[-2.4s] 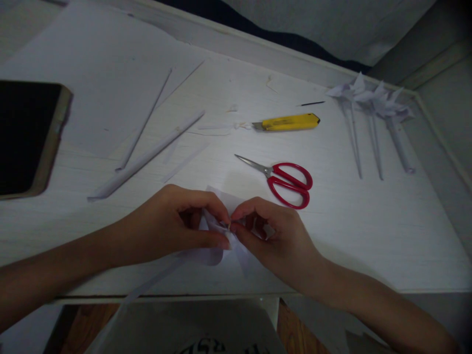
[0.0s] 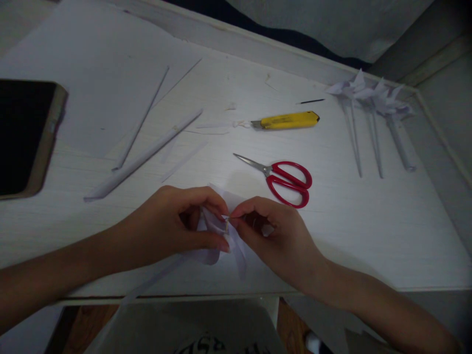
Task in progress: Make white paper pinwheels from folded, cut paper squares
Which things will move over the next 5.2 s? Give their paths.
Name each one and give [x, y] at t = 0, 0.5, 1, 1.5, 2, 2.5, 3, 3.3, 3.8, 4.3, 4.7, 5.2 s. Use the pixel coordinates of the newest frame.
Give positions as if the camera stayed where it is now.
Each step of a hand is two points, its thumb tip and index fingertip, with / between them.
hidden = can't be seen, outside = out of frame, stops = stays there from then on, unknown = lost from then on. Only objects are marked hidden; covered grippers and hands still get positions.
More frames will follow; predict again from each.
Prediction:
white paper pinwheel: [229, 232] [228, 235] [227, 235] [227, 230] [235, 221] [232, 224] [230, 226] [230, 230] [228, 239] [227, 241] [225, 246] [226, 245]
left hand: [228, 247]/[223, 220] [228, 247]/[221, 227] [227, 244]/[220, 229] [226, 237]/[218, 222] [221, 235]/[220, 224] [223, 242]/[219, 229] [223, 243]/[221, 230] [222, 246]/[221, 235] [220, 253]/[225, 239] [220, 252]/[222, 234] [216, 252]/[219, 237] [215, 253]/[219, 238]
right hand: [239, 223]/[231, 219] [238, 224]/[229, 223] [235, 224]/[228, 223] [234, 223]/[228, 222] [266, 192]/[259, 183] [250, 196]/[248, 182] [272, 203]/[248, 205] [277, 205]/[252, 210] [231, 207]/[228, 191] [242, 210]/[227, 208] [240, 224]/[232, 224] [236, 220]/[233, 208]

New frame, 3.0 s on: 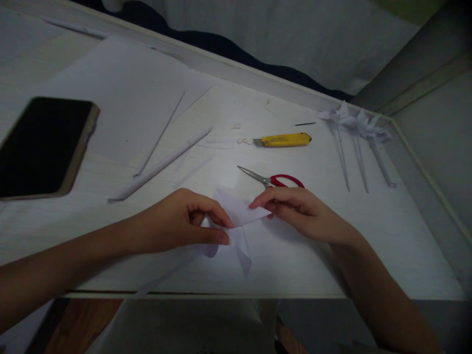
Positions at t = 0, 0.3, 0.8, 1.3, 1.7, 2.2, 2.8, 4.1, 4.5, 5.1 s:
white paper pinwheel: [236, 228] [236, 231] [233, 239] [233, 240] [231, 246] [231, 245] [234, 237] [235, 238] [236, 238] [234, 228]
left hand: [231, 242]/[227, 232] [229, 244]/[227, 236] [228, 249]/[230, 239] [228, 249]/[228, 235] [224, 250]/[225, 239] [223, 250]/[225, 239] [228, 244]/[228, 230] [227, 243]/[227, 233] [228, 245]/[227, 235] [230, 241]/[222, 229]
right hand: [272, 209]/[252, 210] [276, 211]/[255, 214] [237, 211]/[233, 198] [246, 214]/[233, 212] [244, 227]/[237, 226] [240, 223]/[238, 213] [247, 215]/[243, 208] [245, 224]/[244, 216] [245, 224]/[245, 214] [238, 244]/[237, 206]

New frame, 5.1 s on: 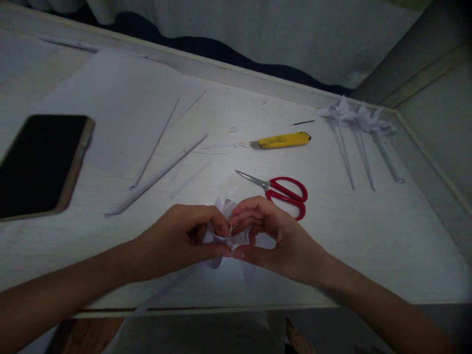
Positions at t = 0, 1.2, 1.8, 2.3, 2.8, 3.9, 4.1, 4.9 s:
white paper pinwheel: [233, 239] [227, 244] [230, 259] [232, 270] [233, 284] [227, 276] [226, 277] [222, 272]
left hand: [229, 252]/[221, 240] [206, 203]/[220, 198] [204, 229]/[219, 232] [210, 241]/[219, 252] [217, 257]/[228, 260] [210, 247]/[222, 261] [208, 249]/[221, 258] [209, 250]/[218, 253]
right hand: [237, 257]/[235, 216] [245, 257]/[233, 246] [249, 272]/[236, 263] [249, 279]/[231, 267] [251, 293]/[232, 291] [243, 297]/[225, 278] [240, 295]/[225, 280] [234, 284]/[225, 262]

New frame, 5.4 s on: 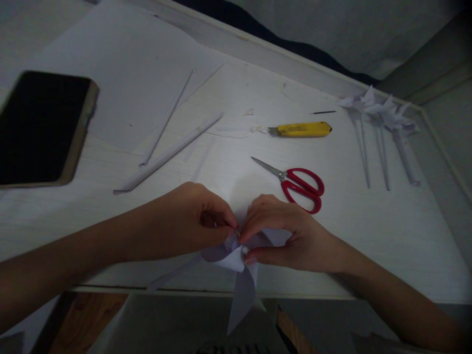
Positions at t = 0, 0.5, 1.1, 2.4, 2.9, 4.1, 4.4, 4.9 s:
right hand: [250, 268]/[241, 247] [250, 270]/[241, 230] [249, 271]/[242, 243] [248, 272]/[244, 245] [247, 276]/[242, 245] [248, 275]/[245, 251] stops

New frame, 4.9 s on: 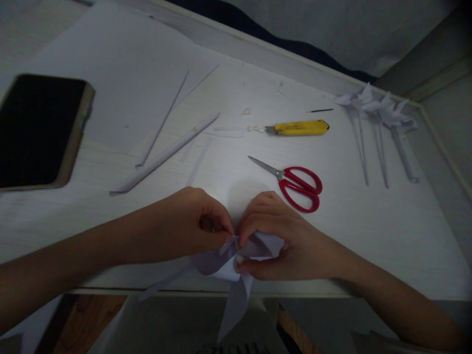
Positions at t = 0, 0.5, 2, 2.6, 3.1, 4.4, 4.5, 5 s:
white paper pinwheel: [235, 263] [239, 272] [232, 227] [234, 228] [236, 228] [241, 232] [237, 232] [211, 245]
left hand: [225, 240]/[234, 247] [224, 247]/[238, 259] [220, 230]/[212, 223] [223, 228]/[209, 224] [223, 226]/[210, 223] [232, 220]/[243, 187] [232, 218]/[243, 186] [232, 205]/[243, 179]
right hand: [244, 274]/[242, 251] [253, 285]/[245, 261] [249, 235]/[246, 218] [248, 235]/[245, 220] [249, 234]/[245, 219] [281, 262]/[258, 219] [265, 311]/[247, 237] outside/[207, 230]

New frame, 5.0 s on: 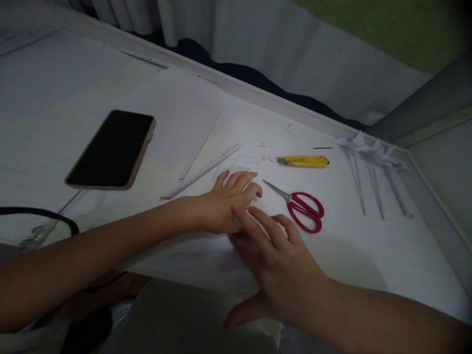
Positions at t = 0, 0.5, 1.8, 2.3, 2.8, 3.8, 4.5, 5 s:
white paper pinwheel: [230, 250] [236, 252] [251, 251] [248, 248] [248, 212] [163, 68] [398, 41] hidden
small twisted white paper scrap: [268, 158] [268, 158] [268, 158] [268, 158] [268, 158] hidden [319, 111] [322, 131]
left hand: [250, 218]/[259, 197] [250, 230]/[260, 197] [248, 235]/[266, 196] [250, 236]/[263, 197] [240, 198]/[239, 149] [154, 48]/[162, 52] unknown
right hand: [224, 338]/[232, 235] [223, 326]/[235, 242] [259, 239]/[256, 242] [255, 240]/[254, 243] [263, 215]/[259, 211] [242, 144]/[234, 134] [407, 16]/[384, 43] unknown

